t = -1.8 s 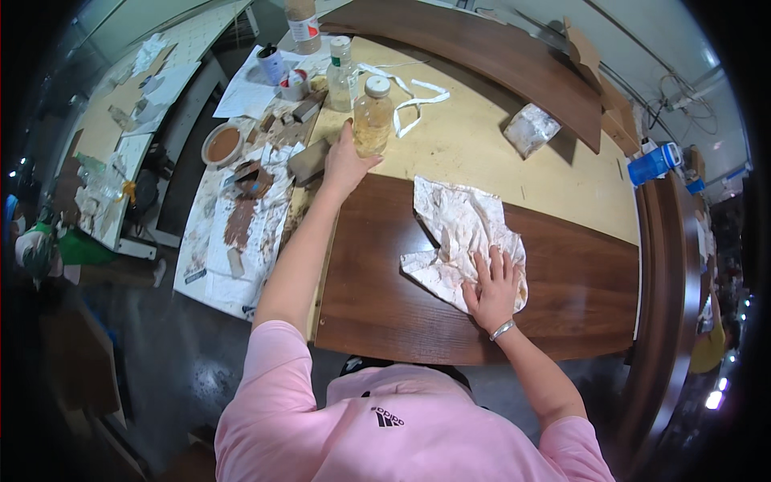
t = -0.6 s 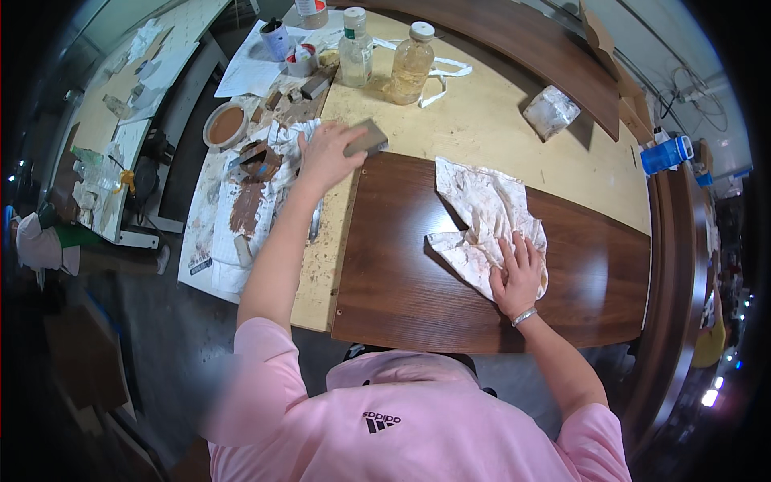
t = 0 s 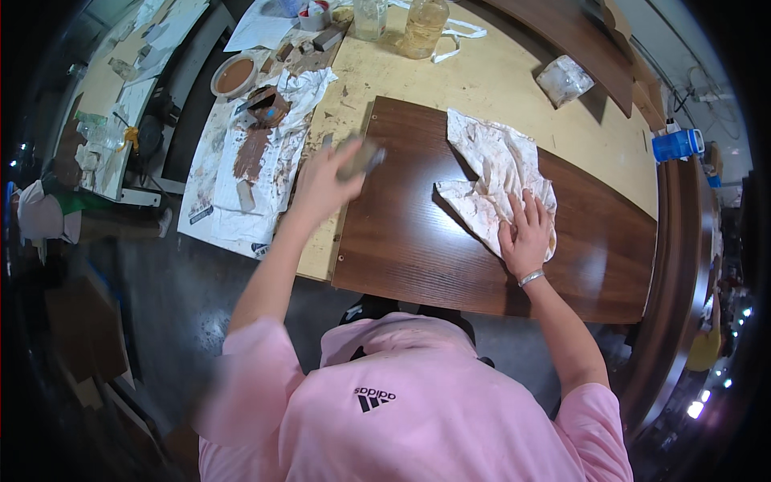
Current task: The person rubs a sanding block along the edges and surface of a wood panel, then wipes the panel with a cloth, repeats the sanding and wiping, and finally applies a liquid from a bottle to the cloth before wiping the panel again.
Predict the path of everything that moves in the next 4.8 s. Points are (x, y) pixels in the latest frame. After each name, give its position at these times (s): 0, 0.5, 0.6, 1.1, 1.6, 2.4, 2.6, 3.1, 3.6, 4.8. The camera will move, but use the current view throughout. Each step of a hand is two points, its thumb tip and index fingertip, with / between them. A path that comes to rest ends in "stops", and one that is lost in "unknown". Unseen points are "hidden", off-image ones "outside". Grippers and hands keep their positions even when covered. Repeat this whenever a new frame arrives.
stained white cloth: (499, 183) (454, 200) (423, 211) (415, 242) (413, 244) (515, 213) (533, 210) stops
large gray-brown sanding block: (359, 158) (356, 222) (418, 230) (457, 112) (518, 133) (573, 160) (622, 192) (649, 222) (634, 326) (532, 300)
left hand: (357, 180)/(358, 143) (353, 253)/(364, 213) (404, 259)/(430, 224) (452, 270)/(459, 233) (452, 267)/(461, 237) (526, 234)/(534, 207) (535, 229)/(544, 203) (528, 222)/(536, 196) (528, 214)/(537, 189) (530, 214)/(543, 188)
right hand: (506, 224)/(513, 197) (469, 249)/(486, 210) (462, 253)/(491, 193) (445, 126)/(481, 113) (504, 137)/(523, 128) (574, 175)/(583, 165) (621, 203)/(630, 195) (648, 218)/(653, 225) (631, 322)/(639, 327) (533, 322)/(564, 300)

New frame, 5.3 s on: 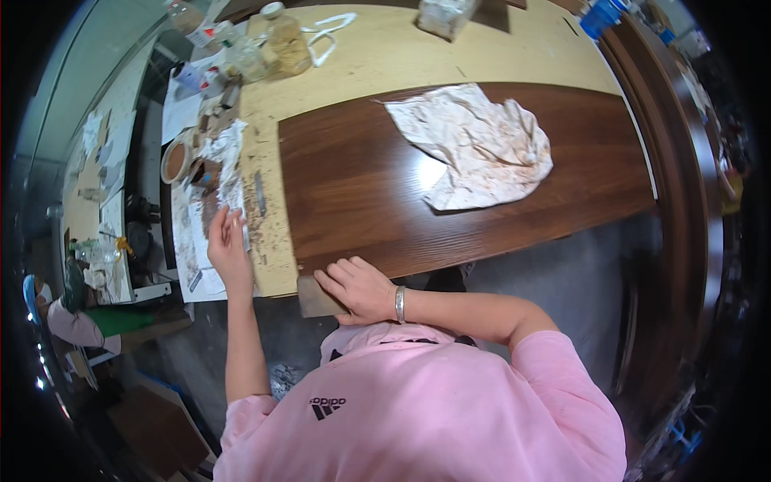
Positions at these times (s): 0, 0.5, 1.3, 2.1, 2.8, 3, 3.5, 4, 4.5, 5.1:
stained white cloth: (476, 145) (476, 145) (449, 150) (441, 150) (447, 152) (447, 152) (448, 149) (291, 267) (316, 265) (413, 203)
large gray-brown sanding block: (322, 295) (351, 74) (352, 41) stops
small narrow sanding pad: (214, 251) (214, 251) (214, 246) (245, 199) (275, 199) (270, 204) (298, 304) (230, 321) (231, 312) (313, 299)
left hand: (236, 220)/(229, 205) (281, 209)/(283, 200) (232, 244)/(221, 250) (258, 213)/(247, 193) (281, 209)/(285, 189) (277, 214)/(280, 194) (301, 313)/(305, 295) (243, 335)/(229, 318) (247, 322)/(232, 307) (316, 312)/(316, 297)
right hand: (340, 313)/(321, 271) (327, 97)/(357, 67) (476, 146)/(476, 124) (461, 150)/(456, 129) (460, 155)/(459, 135) (461, 154)/(459, 133) (449, 148)/(455, 128) (296, 280)/(280, 283) (333, 296)/(300, 295) (413, 214)/(399, 192)

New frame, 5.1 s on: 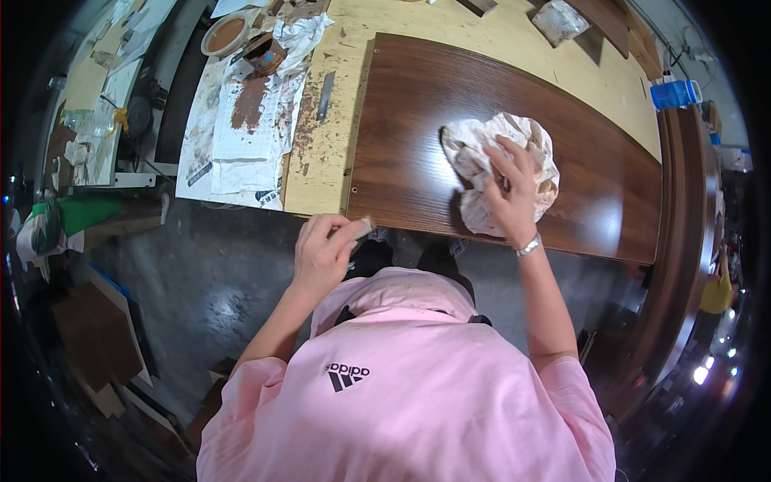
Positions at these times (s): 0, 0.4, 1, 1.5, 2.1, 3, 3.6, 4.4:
stained white cloth: (502, 170) (504, 171) (502, 168) (500, 165) (383, 176) (354, 167) (491, 133) (547, 139)
small narrow sanding pad: (359, 229) (342, 165) (335, 231) (476, 189) (545, 154) (472, 52) (584, 105) (649, 162)
left hand: (349, 246)/(360, 229) (336, 180)/(341, 159) (321, 238)/(332, 222) (457, 190)/(460, 187) (381, 195)/(392, 170) (349, 201)/(346, 179) (487, 156)/(486, 117) (527, 151)/(525, 127)
right hand: (493, 180)/(489, 155) (476, 177)/(476, 155) unknown

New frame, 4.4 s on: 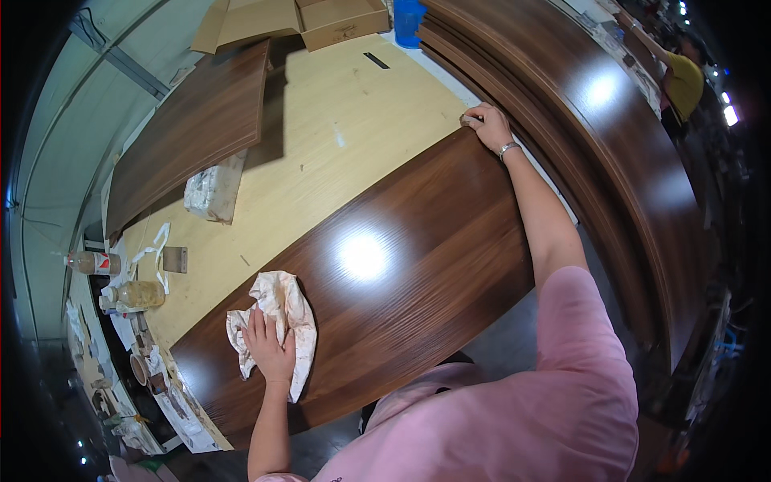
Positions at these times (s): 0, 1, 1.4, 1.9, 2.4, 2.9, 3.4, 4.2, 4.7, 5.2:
stained white cloth: (275, 331) (268, 319) (268, 321) (269, 323) (213, 343) (209, 347) (210, 346) (295, 443) (422, 346) (522, 274)
small narrow sanding pad: (467, 119) (565, 252) (561, 250) (482, 328) (379, 390) (257, 441) (253, 437) (476, 431) (520, 425) (538, 410)
left hand: (290, 333)/(271, 319) (269, 319)/(251, 302) (270, 317)/(253, 299) (275, 315)/(258, 298) (221, 333)/(210, 319) (217, 336)/(205, 322) (218, 336)/(206, 320) (305, 434)/(309, 430) (418, 351)/(435, 330) (508, 292)/(525, 268)
right hand: (471, 118)/(472, 114) (562, 256)/(566, 245) (555, 255)/(561, 244) (477, 330)/(484, 321) (378, 393)/(380, 389) (265, 447)/(260, 442) (260, 441)/(257, 441) (474, 432)/(481, 432) (519, 423)/(519, 428) (536, 407)/(537, 413)

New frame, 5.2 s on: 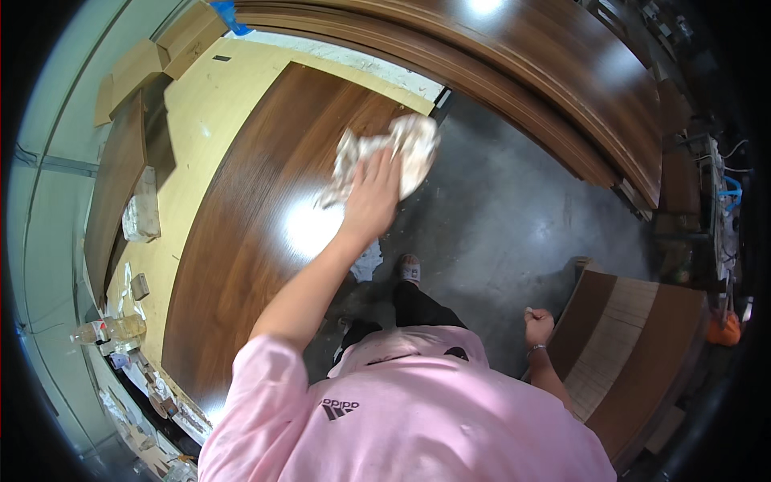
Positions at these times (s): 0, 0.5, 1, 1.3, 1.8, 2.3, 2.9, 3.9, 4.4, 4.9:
stained white cloth: (381, 161) (365, 179) (244, 420) (264, 354) (241, 382) (234, 411) (221, 419) (272, 298) (270, 254) (282, 112)
small narrow sanding pad: (530, 313) (438, 289) (283, 238) (283, 237) (292, 224) (294, 220) (292, 224) (301, 220) (504, 256) (381, 173)
left hand: (388, 189)/(393, 157) (372, 209)/(371, 174) (257, 425)/(238, 417) (283, 358)/(263, 342) (252, 393)/(234, 380) (242, 419)/(227, 409) (224, 403)/(213, 404) (303, 310)/(285, 284) (291, 269)/(288, 244) (315, 124)/(318, 98)
right hand: (526, 311)/(531, 318) (473, 184)/(481, 187) (281, 239)/(284, 234) (280, 239)/(284, 236) (292, 225)/(294, 222) (296, 221)/(296, 221) (288, 225)/(293, 223) (301, 219)/(304, 219) (503, 250)/(503, 258) (385, 175)/(386, 168)

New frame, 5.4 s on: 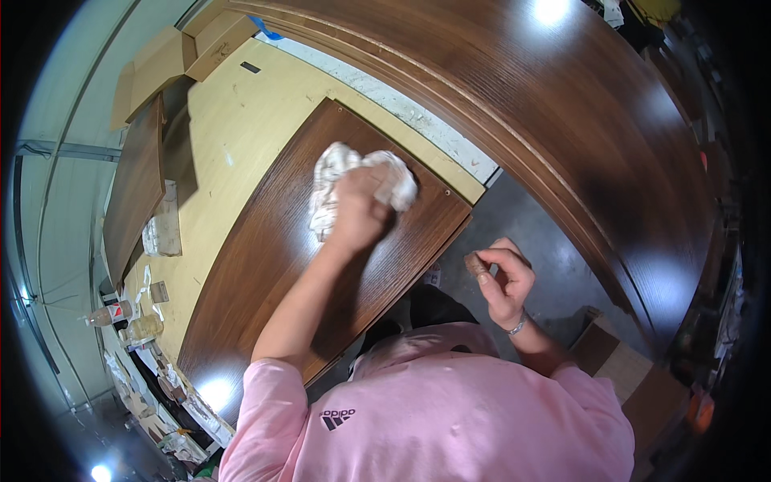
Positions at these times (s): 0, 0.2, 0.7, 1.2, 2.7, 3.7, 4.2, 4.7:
stained white cloth: (358, 188) (415, 232) (407, 178) (419, 173) (345, 148) (251, 214) (263, 204) (204, 320)
small narrow sanding pad: (476, 264) (463, 269) (393, 274) (390, 282) (400, 285) (396, 277) (405, 267) (400, 252)
left hand: (388, 205)/(399, 183) (418, 254)/(437, 239) (425, 199)/(447, 186) (445, 205)/(459, 193) (360, 167)/(370, 142) (272, 194)/(259, 180) (283, 194)/(273, 176) (211, 299)/(199, 294)
right hand: (482, 274)/(481, 256) (462, 278)/(460, 260) (388, 277)/(392, 269) (386, 287)/(391, 278) (390, 287)/(393, 280) (392, 280)/(393, 272) (401, 270)/(401, 263) (397, 255)/(399, 252)

